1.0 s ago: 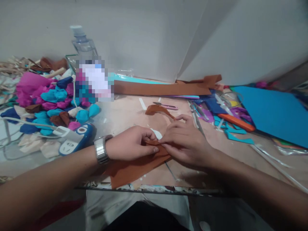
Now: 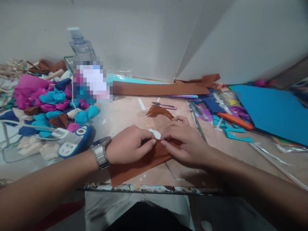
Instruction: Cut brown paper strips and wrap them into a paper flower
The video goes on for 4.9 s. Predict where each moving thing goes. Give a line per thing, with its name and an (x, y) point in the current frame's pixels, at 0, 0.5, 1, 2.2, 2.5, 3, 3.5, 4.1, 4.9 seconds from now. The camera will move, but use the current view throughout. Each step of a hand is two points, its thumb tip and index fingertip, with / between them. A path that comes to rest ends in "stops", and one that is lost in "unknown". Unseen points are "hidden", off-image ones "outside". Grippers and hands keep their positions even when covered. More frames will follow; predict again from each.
left hand: (155, 142)/(151, 149) (160, 145)/(150, 153) (155, 145)/(156, 150) (158, 150)/(149, 153) (158, 147)/(150, 152) (158, 145)/(152, 152) (158, 143)/(153, 148) (155, 141)/(151, 146) (156, 144)/(152, 147)
right hand: (163, 141)/(163, 144) (162, 143)/(159, 144) (164, 141)/(160, 144) (163, 145)/(158, 148) (162, 144)/(157, 145) (162, 143)/(159, 146) (161, 141)/(160, 143) (162, 140)/(161, 143) (164, 142)/(163, 146)

